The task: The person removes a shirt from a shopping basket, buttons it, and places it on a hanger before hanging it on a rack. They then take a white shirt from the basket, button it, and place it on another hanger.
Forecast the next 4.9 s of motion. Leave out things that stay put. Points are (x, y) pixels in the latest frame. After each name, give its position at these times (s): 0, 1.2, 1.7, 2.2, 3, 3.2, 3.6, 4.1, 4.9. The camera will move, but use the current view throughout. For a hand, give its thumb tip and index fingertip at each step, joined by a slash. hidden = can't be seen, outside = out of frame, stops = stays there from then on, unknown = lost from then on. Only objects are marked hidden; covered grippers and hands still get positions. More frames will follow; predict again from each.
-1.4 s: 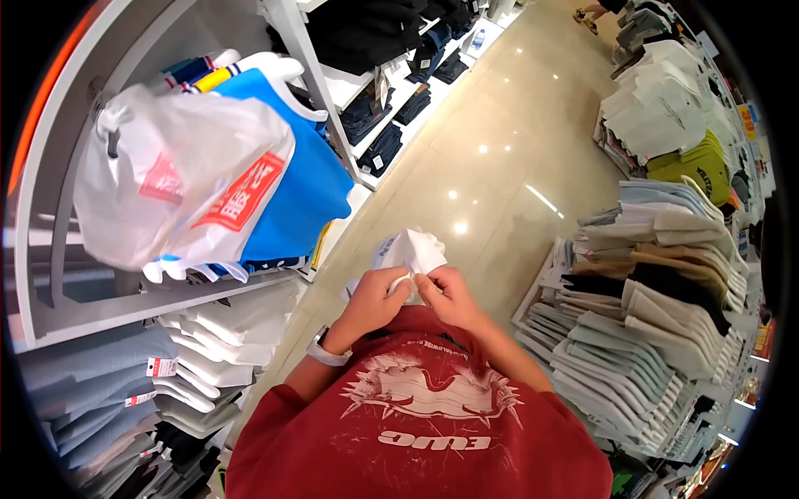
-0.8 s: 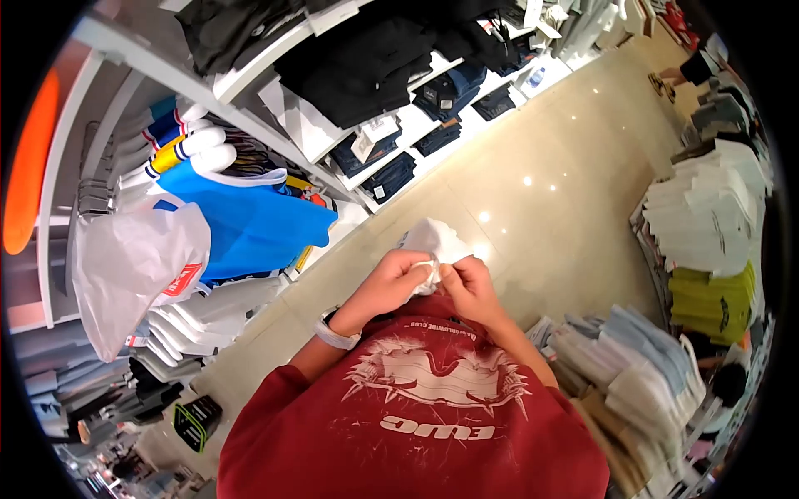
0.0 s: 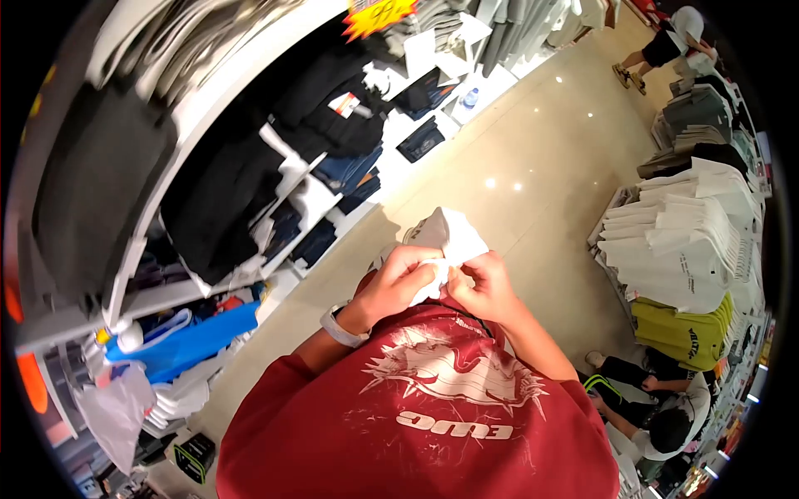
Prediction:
white collared shirt: (443, 241) (625, 68) (628, 25) (625, 13) (633, 11) stops
left hand: (438, 267)/(450, 277) (631, 80)/(622, 78) (627, 25)/(629, 30) (629, 17)/(630, 21) (636, 14)/(638, 16) (637, 17)/(635, 16) (641, 11)/(640, 12) (640, 18)/(637, 19) (641, 17)/(639, 18)
right hand: (448, 271)/(444, 275) (628, 72)/(627, 81) (630, 30)/(630, 31) (633, 20)/(632, 18) (641, 17)/(640, 19) (635, 15)/(636, 19) (632, 17)/(637, 24) (635, 15)/(638, 20) (642, 15)/(640, 13)

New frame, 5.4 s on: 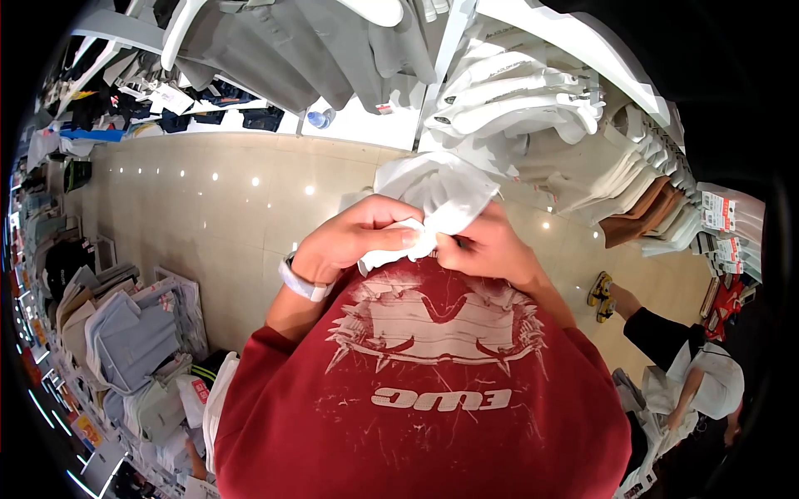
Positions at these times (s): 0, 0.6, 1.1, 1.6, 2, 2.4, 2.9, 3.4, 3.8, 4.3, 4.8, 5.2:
white collared shirt: (434, 197) (449, 200) (451, 198) (429, 164) (413, 186) (417, 190) (453, 185) (502, 204) (500, 211) (474, 192) (446, 233) (437, 230)
white hanger with metal hook: (544, 105) (544, 105) (544, 105) (557, 104) (541, 100) (533, 129) (516, 171) (507, 178) (508, 174) (479, 180) (436, 182) (424, 179)
left hand: (410, 235)/(423, 231) (390, 210)/(374, 189) (367, 168)/(373, 160) (400, 174)/(415, 163) (375, 168)/(374, 170) (363, 157)/(356, 157) (438, 164)/(432, 151) (498, 205)/(482, 178) (498, 216)/(477, 190) (487, 223)/(469, 200) (432, 230)/(425, 206) (413, 224)/(406, 199)
right hand: (439, 234)/(432, 225) (485, 227)/(478, 235) (506, 236)/(500, 239) (577, 119)/(587, 106) (559, 113)/(567, 102) (558, 151)/(560, 135) (549, 195)/(554, 175) (538, 206)/(544, 182) (536, 197)/(550, 177) (480, 181)/(484, 162) (533, 191)/(531, 179) (563, 199)/(574, 201)

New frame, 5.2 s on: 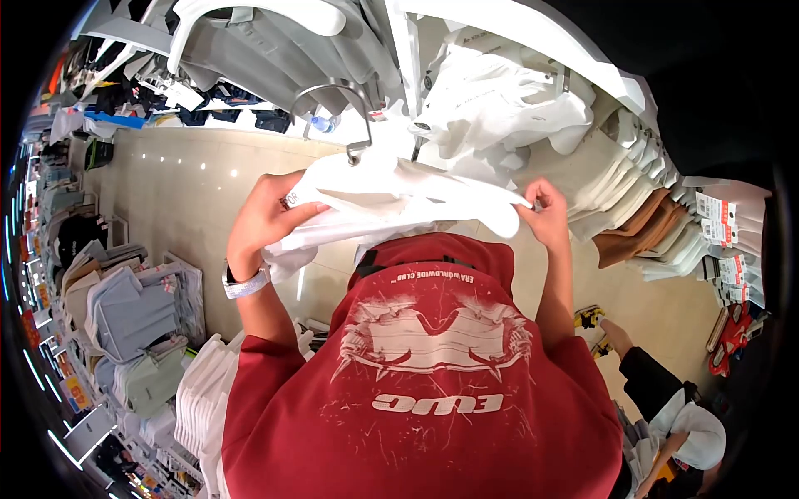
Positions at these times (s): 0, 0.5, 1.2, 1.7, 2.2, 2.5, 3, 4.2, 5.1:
white collared shirt: (362, 220) (330, 194) (371, 230) (360, 216) (367, 186) (391, 174) (476, 158) (511, 123) (488, 126)
white hanger with metal hook: (375, 176) (379, 184) (389, 212) (364, 170) (373, 145) (395, 139) (499, 135) (540, 105) (542, 109)
left hand: (324, 208)/(324, 186) (331, 222)/(323, 200) (351, 242)/(338, 216) (331, 202)/(316, 189) (336, 168)/(324, 151) (362, 163)/(348, 146) (465, 151)/(443, 137) (475, 114)/(475, 97) (497, 149)/(488, 142)
right hand: (522, 200)/(533, 201) (475, 181)/(472, 180) (455, 196)/(445, 187) (503, 201)/(498, 189) (499, 205)/(496, 190) (480, 203)/(475, 173) (517, 172)/(521, 135) (554, 152)/(579, 137) (527, 158)/(521, 160)

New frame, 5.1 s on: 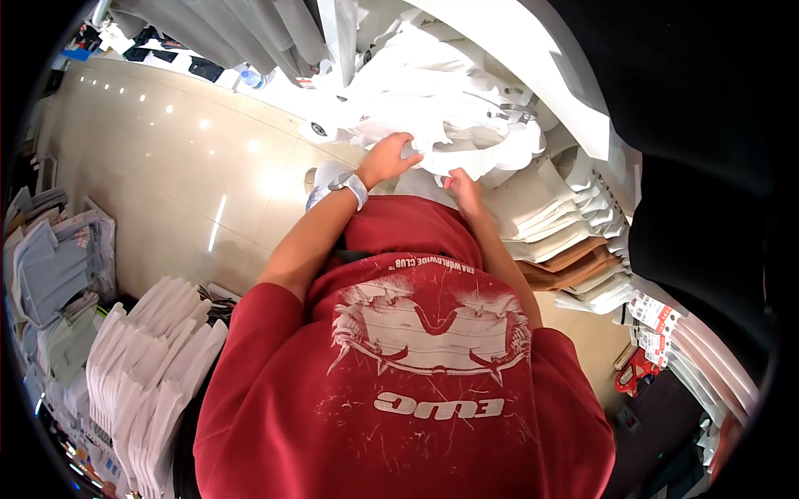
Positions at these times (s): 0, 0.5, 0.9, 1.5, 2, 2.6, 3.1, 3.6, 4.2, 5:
left hand: (421, 155)/(413, 143) (428, 169)/(426, 172) (425, 188)/(415, 191) (418, 188)/(406, 193) (417, 184)/(405, 184) (417, 188)/(406, 186) (420, 193)/(406, 193) (425, 192)/(408, 192) (419, 188)/(412, 195) (417, 191)/(410, 196)
right hand: (454, 171)/(447, 171) (461, 182)/(459, 192) (451, 186)/(447, 194) (430, 190)/(426, 189) (428, 188)/(424, 187) (427, 195)/(422, 190) (419, 196)/(420, 196) (417, 196)/(427, 202) (429, 198)/(431, 192) (425, 199)/(427, 198)

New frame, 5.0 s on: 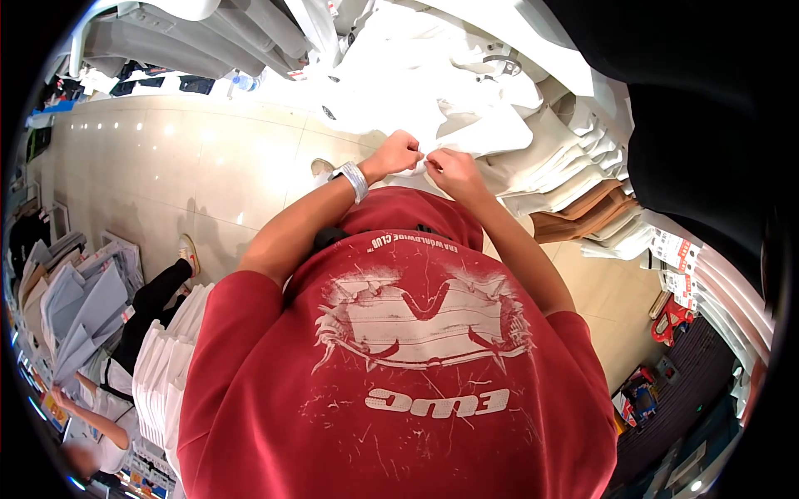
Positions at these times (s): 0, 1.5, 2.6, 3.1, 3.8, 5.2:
left hand: (423, 157)/(418, 163) (430, 151)/(421, 147) (434, 144)/(424, 144) (433, 145)/(429, 141) (435, 139)/(429, 138) (440, 143)/(430, 146)
right hand: (432, 164)/(433, 163) (438, 154)/(435, 153) (426, 162)/(428, 160) (435, 156)/(434, 157) (443, 149)/(448, 152) (447, 151)/(450, 149)

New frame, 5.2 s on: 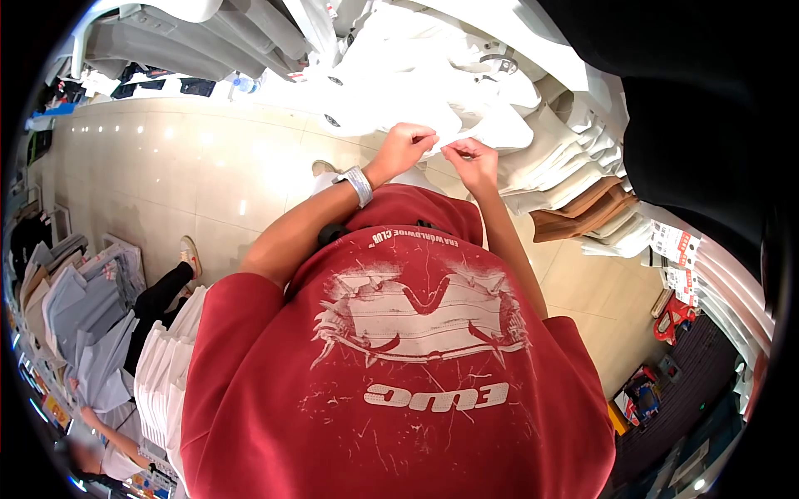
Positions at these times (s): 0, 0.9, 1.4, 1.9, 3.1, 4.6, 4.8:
white collared shirt: (416, 102) (420, 101) (417, 99) (415, 102) (416, 103) (461, 112) (462, 110)
left hand: (438, 142)/(429, 144) (434, 145)/(422, 151) (430, 145)/(420, 152) (429, 140)/(423, 151) (427, 149)/(427, 150) (439, 133)/(438, 129) (447, 128)/(444, 125)
right hand: (446, 150)/(449, 147) (442, 152)/(445, 148) (442, 155)/(443, 151) (437, 155)/(440, 153) (442, 151)/(440, 147) (471, 136)/(468, 138) (472, 136)/(472, 135)

